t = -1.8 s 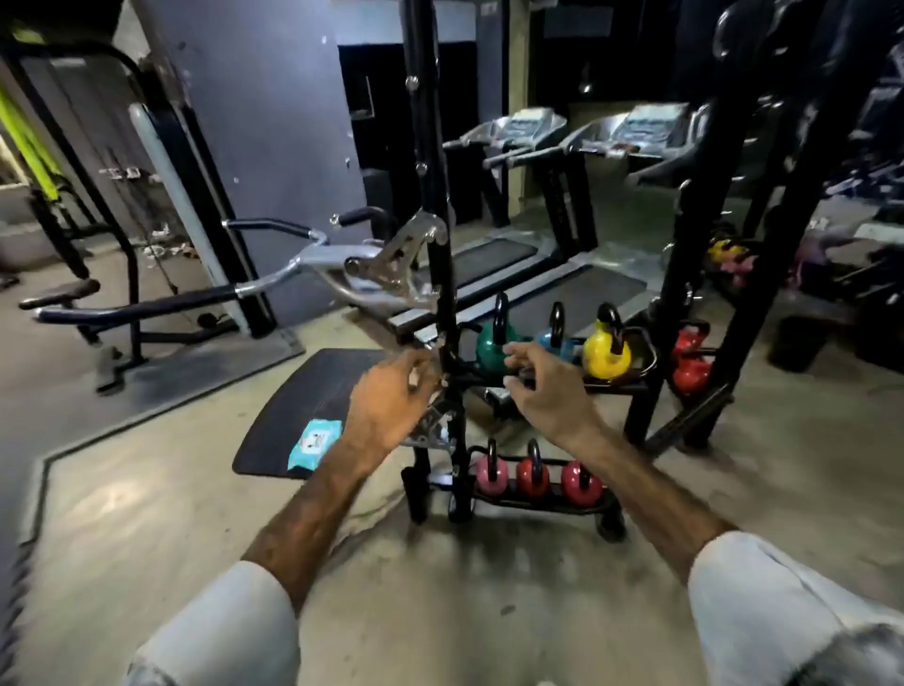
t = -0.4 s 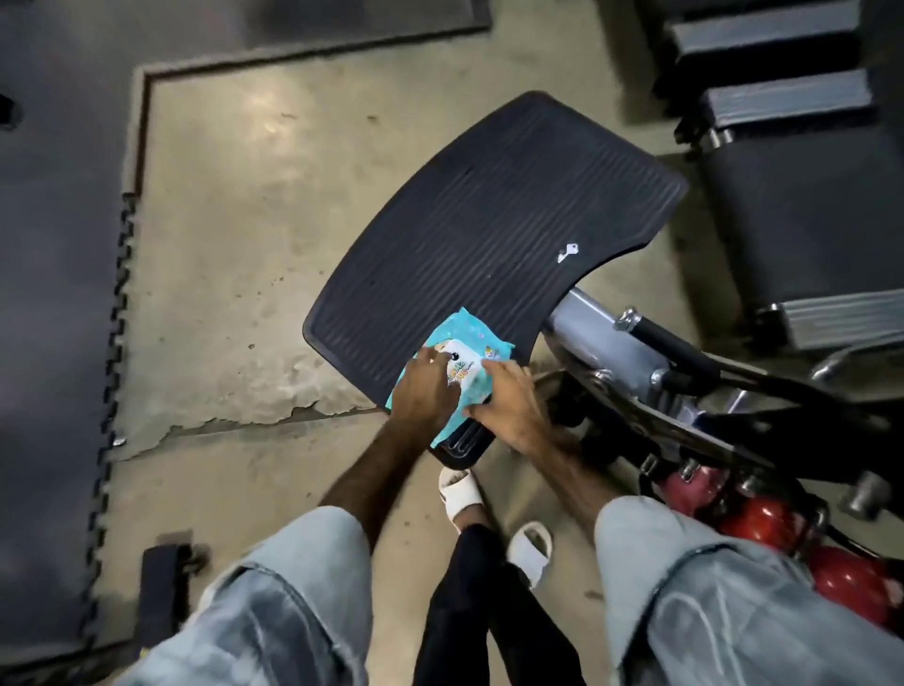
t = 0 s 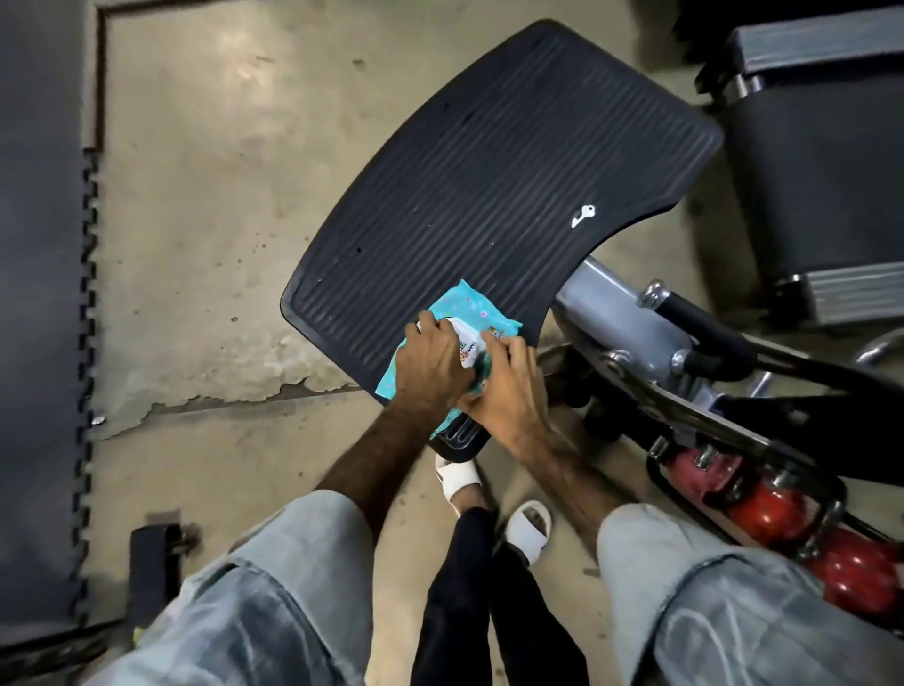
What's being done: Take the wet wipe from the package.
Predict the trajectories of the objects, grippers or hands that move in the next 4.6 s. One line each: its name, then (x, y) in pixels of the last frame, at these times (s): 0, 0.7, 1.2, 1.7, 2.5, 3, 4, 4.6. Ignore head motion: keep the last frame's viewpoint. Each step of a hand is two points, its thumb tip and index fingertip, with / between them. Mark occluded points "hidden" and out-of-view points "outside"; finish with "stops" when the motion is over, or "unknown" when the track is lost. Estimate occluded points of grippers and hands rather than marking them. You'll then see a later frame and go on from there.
left hand: (472, 353)/(440, 329) (398, 328)/(393, 312) (443, 355)/(436, 353) (431, 369)/(433, 352) (445, 356)/(437, 349) (446, 342)/(437, 341) (449, 342)/(444, 347) (454, 347)/(450, 349)
right hand: (449, 400)/(486, 336) (437, 393)/(485, 331) (435, 397)/(483, 311) (433, 392)/(473, 300) stops

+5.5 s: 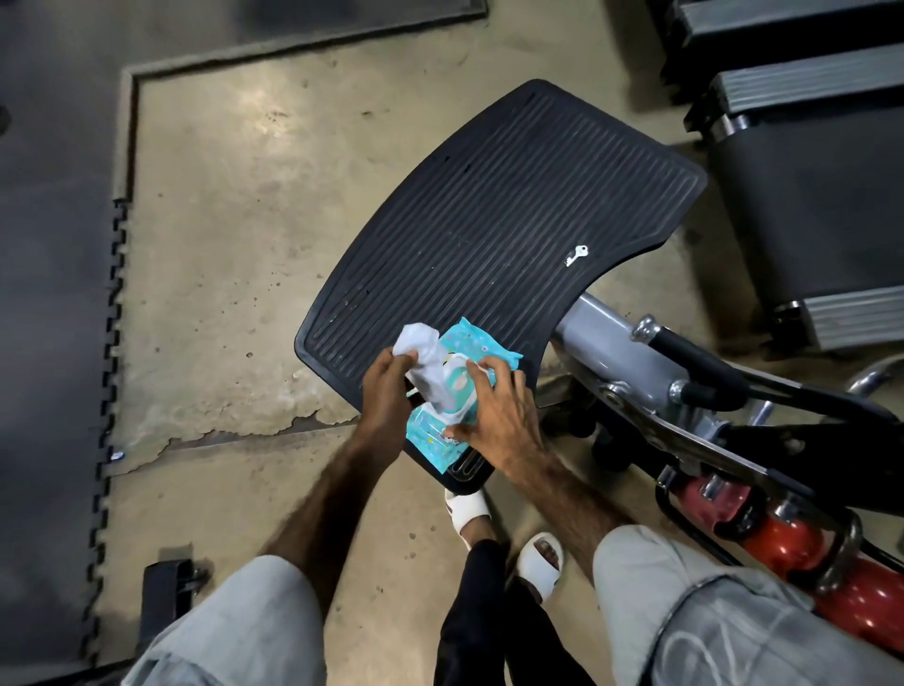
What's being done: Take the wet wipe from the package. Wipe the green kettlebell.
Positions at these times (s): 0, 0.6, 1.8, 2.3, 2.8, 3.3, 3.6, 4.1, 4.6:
turquoise wet wipe package with flip lid: (458, 389) (485, 400) stops
white wet wipe: (422, 361) (488, 502) hidden hidden outside outside hidden outside hidden
left hand: (413, 354)/(423, 353) (468, 444)/(528, 470) unknown
right hand: (443, 429)/(470, 362) (494, 498)/(509, 511) unknown

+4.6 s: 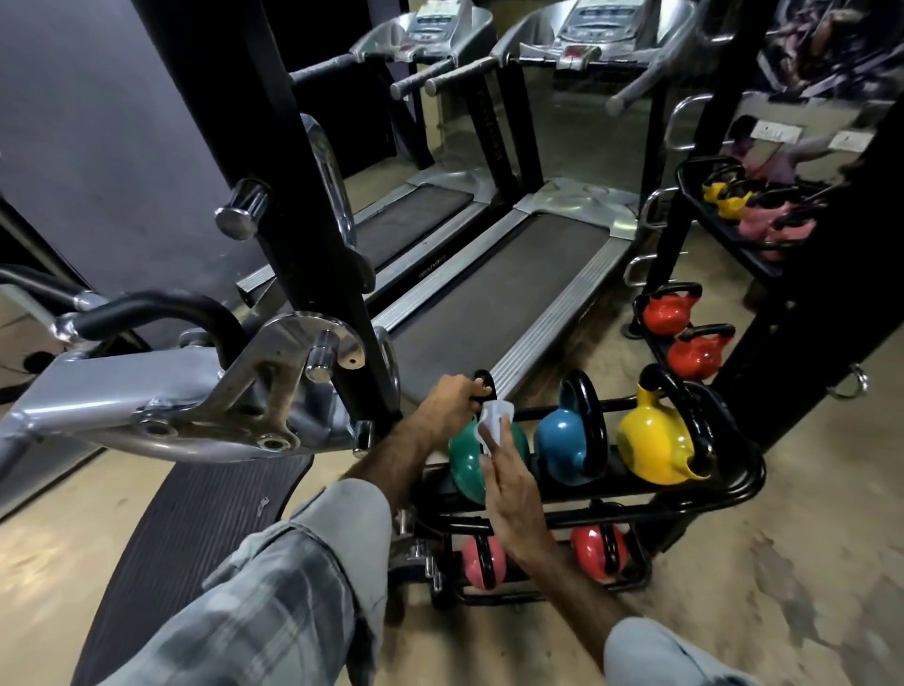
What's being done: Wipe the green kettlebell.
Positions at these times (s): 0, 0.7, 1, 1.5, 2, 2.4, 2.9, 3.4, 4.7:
white wet wipe: (496, 421) (483, 453) (490, 428) (482, 455) (485, 439) (487, 391) (493, 377) (468, 383) (499, 375)
left hand: (475, 403)/(485, 392) (473, 404)/(480, 390) (470, 400)/(483, 390) (464, 406)/(483, 390) (465, 405)/(485, 387) (474, 430)/(476, 412) (497, 419)/(490, 399) (496, 416)/(479, 400) (496, 415)/(485, 382)
right hand: (481, 454)/(476, 419) (485, 496)/(478, 460) (487, 476)/(475, 453) (502, 470)/(503, 455) (495, 455)/(479, 448) (490, 393)/(481, 389) (489, 372)/(489, 393) (475, 380)/(472, 394) (494, 376)/(488, 375)

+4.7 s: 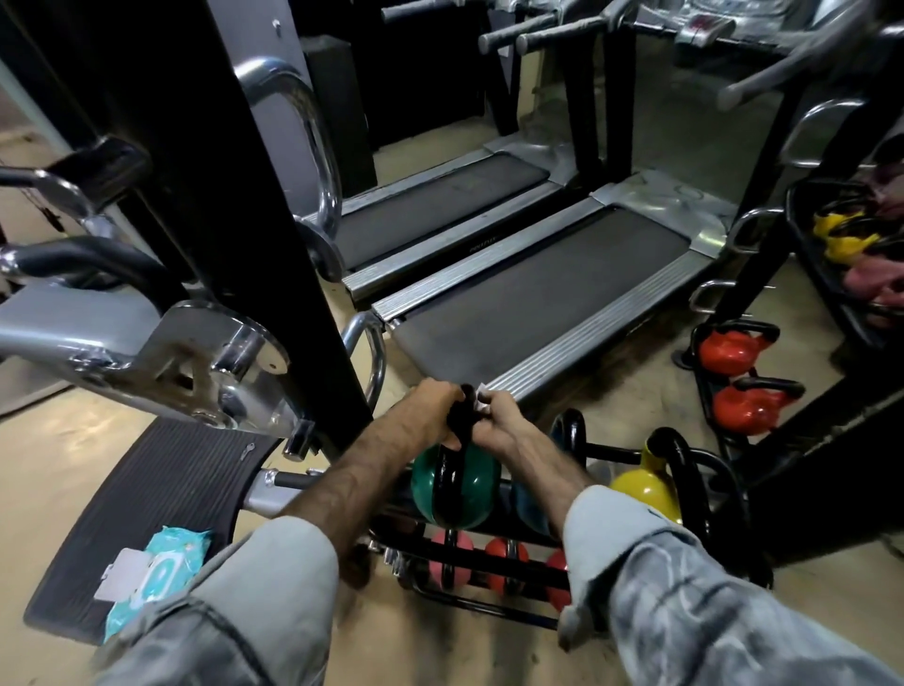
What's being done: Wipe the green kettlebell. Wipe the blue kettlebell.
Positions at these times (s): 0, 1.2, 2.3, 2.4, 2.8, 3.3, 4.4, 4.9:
white wet wipe: (482, 397) (462, 488) (560, 514) (560, 501) (559, 509) (560, 516) (544, 500) (541, 493)
left hand: (459, 446)/(461, 403) (452, 445)/(465, 397) (566, 479)/(577, 445) (572, 469)/(579, 449) (568, 466)/(587, 449) (565, 459)/(587, 446) (569, 455)/(588, 432) (567, 448)/(587, 432)
right hand: (477, 397)/(468, 396) (461, 484)/(470, 479) (571, 522)/(583, 505) (575, 500)/(585, 483) (576, 512)/(578, 499) (574, 519)/(588, 498) (581, 532)/(552, 520) (565, 528)/(551, 516)

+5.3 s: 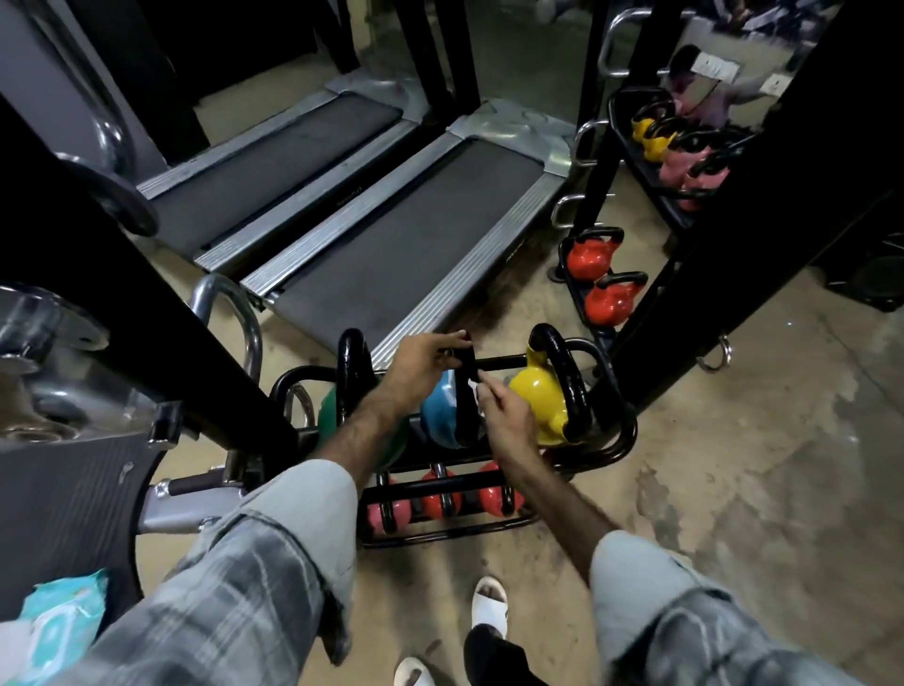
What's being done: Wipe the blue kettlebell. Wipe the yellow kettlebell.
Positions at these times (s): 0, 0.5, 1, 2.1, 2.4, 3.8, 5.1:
white wet wipe: (477, 392) (476, 357) (474, 364) (451, 356) (461, 349) (475, 344) (584, 438)
left hand: (452, 366)/(464, 345) (465, 383)/(458, 368) (473, 387)/(461, 363) (468, 397)/(482, 376) (468, 392)/(475, 375) (465, 394)/(482, 371) (573, 386)/(571, 361)
right hand: (478, 387)/(476, 371) (466, 369)/(476, 369) (475, 360)/(472, 365) (452, 346)/(444, 345) (449, 343)/(444, 343) (471, 335)/(460, 350) (596, 436)/(594, 419)

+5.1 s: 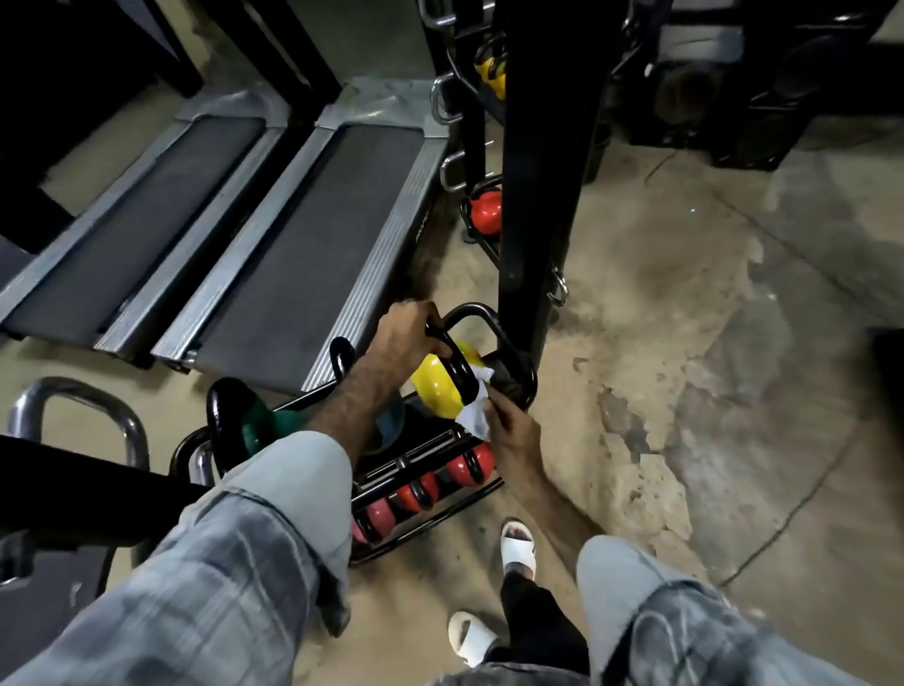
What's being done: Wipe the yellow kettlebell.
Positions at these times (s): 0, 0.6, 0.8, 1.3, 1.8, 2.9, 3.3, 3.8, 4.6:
white wet wipe: (476, 403) (474, 383) (455, 346) (445, 383) (451, 378) (468, 350) (467, 343) (458, 338) (418, 313)
left hand: (448, 359)/(440, 335) (449, 358)/(439, 335) (437, 345)/(440, 333) (431, 336)/(439, 327) (427, 332)/(433, 318) (421, 332)/(433, 318) (420, 334)/(435, 325) (423, 329)/(431, 317) (467, 362)/(441, 355)
right hand: (484, 398)/(482, 380) (468, 397)/(474, 371) (454, 384)/(441, 364) (467, 404)/(462, 396) (469, 399)/(463, 396) (472, 368)/(462, 366) (471, 367)/(463, 363) (467, 354)/(459, 349) (440, 320)/(427, 318)

